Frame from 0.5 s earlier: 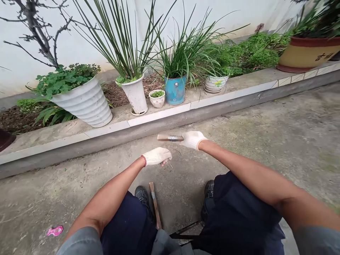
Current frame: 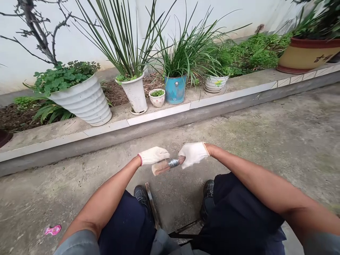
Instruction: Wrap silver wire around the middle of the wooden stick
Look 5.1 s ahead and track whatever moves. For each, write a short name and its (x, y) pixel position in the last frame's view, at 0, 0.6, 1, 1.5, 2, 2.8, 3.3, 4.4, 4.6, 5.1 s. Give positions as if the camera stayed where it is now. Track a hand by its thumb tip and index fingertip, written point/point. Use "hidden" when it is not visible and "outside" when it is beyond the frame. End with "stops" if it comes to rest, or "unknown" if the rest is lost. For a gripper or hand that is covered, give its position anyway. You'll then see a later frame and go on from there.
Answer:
wooden stick with wire coil: (173, 163) (178, 160) (175, 154) (178, 150) (174, 151) (178, 166) (177, 137) (178, 146) (180, 169) (174, 146)
thin silver wire: (173, 154) (174, 154) (171, 156) (173, 153) (172, 154) (176, 159) (178, 150) (180, 153) (179, 156) (175, 153)
left hand: (171, 157)/(166, 162) (170, 157)/(166, 162) (173, 157)/(167, 163) (171, 157)/(167, 163) (174, 157)/(168, 164) (173, 157)/(169, 164) (176, 160)/(171, 166) (177, 160)/(172, 166) (175, 157)/(172, 162) (178, 160)/(173, 166)
right hand: (183, 168)/(187, 165) (190, 161)/(190, 159) (183, 163)/(187, 161) (191, 154)/(190, 153) (183, 160)/(186, 158) (190, 171)/(190, 168) (185, 145)/(187, 144) (192, 150)/(190, 148) (195, 167)/(192, 165) (183, 154)/(187, 154)

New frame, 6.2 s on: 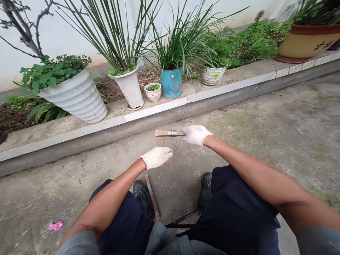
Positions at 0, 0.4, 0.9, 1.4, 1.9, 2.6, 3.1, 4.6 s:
wooden stick with wire coil: (173, 133) (177, 167) (173, 128) (176, 162) (175, 137) (172, 132) (177, 162) (175, 125)
thin silver wire: (174, 145) (175, 156) (173, 143) (175, 154) (175, 146) (169, 142) (172, 156) (170, 138)
right hand: (184, 139)/(185, 138) (193, 169)/(192, 165) (180, 137)/(183, 137) (190, 165)/(190, 162) (189, 141)/(188, 140) (179, 142)/(183, 142) (192, 162)/(192, 159) (183, 134)/(185, 133)

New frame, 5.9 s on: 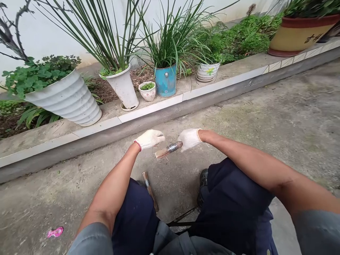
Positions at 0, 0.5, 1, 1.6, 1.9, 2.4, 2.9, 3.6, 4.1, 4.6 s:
wooden stick with wire coil: (172, 147) (176, 114) (175, 156) (176, 129) (175, 158) (176, 116) (173, 163) (178, 151) (168, 127) (175, 157)
thin silver wire: (168, 142) (172, 130) (173, 144) (173, 139) (171, 147) (172, 133) (172, 149) (172, 146) (169, 137) (171, 146)
left hand: (165, 138)/(160, 143) (169, 135)/(167, 141) (168, 139)/(163, 144) (169, 141)/(167, 147) (167, 140)/(165, 144) (170, 143)/(167, 149) (169, 144)/(164, 148) (168, 146)/(166, 150) (169, 144)/(166, 151) (166, 143)/(166, 147)
right hand: (182, 150)/(185, 147) (179, 124)/(183, 124) (189, 157)/(186, 155) (188, 136)/(188, 134) (191, 156)/(189, 154) (178, 129)/(180, 129) (186, 162)/(186, 159) (193, 149)/(191, 149) (175, 141)/(174, 139) (191, 154)/(189, 153)

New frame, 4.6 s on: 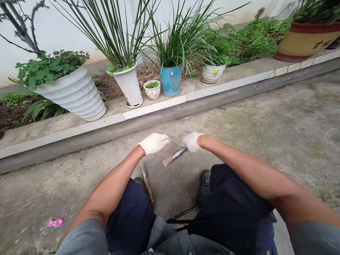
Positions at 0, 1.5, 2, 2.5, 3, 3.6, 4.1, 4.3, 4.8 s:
wooden stick with wire coil: (177, 154) (172, 121) (174, 162) (178, 114) (173, 162) (178, 131) (172, 141) (174, 124) (176, 155)
thin silver wire: (174, 144) (172, 133) (173, 148) (176, 132) (170, 148) (177, 142) (169, 143) (172, 137) (172, 146)
left hand: (169, 140)/(168, 145) (171, 144)/(166, 150) (169, 142)/(167, 145) (172, 145)/(168, 151) (166, 139)/(163, 145) (172, 146)/(168, 152) (168, 144)/(165, 150) (170, 145)/(166, 152) (167, 143)/(163, 148)
right hand: (193, 153)/(191, 151) (179, 133)/(180, 132) (190, 161)/(189, 158) (182, 127)/(184, 126) (188, 162)/(188, 159) (193, 136)/(189, 134) (183, 149)/(184, 147) (184, 132)/(185, 130) (192, 156)/(191, 154)

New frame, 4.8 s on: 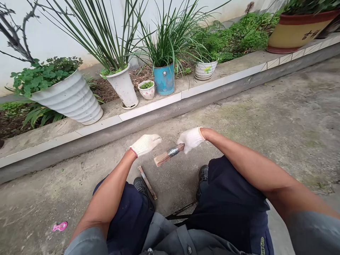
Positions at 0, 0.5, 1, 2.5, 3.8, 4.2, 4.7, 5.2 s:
wooden stick with wire coil: (172, 152) (172, 124) (171, 141) (164, 139) (158, 132) (172, 132) (160, 141) (174, 142)
thin silver wire: (167, 144) (168, 137) (167, 144) (158, 143) (162, 138) (167, 136) (160, 144) (168, 138)
left hand: (162, 141)/(159, 146) (165, 142)/(162, 149) (164, 143)/(161, 149) (155, 145)/(151, 151) (166, 139)/(161, 146) (165, 140)/(164, 146) (166, 142)/(163, 149) (164, 139)/(162, 146)
right hand: (187, 153)/(186, 151) (184, 130)/(182, 127) (182, 147)/(183, 145) (176, 140)/(175, 136) (167, 141)/(171, 140) (182, 134)/(180, 132) (170, 146)/(174, 144) (187, 142)/(185, 142)

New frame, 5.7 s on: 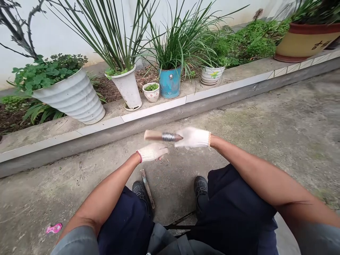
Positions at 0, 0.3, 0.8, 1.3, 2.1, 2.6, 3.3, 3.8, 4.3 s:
wooden stick with wire coil: (168, 137) (178, 138) (170, 159) (175, 147) (175, 135) (171, 153) (176, 160) (171, 126) (172, 159)
thin silver wire: (168, 145) (174, 145) (168, 152) (171, 148) (174, 146) (169, 149) (170, 151) (168, 138) (169, 150)
right hand: (176, 146)/(180, 145) (191, 142)/(190, 140) (182, 162)/(185, 159) (190, 149)/(187, 148) (187, 141)/(187, 139) (184, 159)/(185, 158) (193, 160)/(192, 158) (178, 135)/(181, 136) (188, 162)/(188, 159)

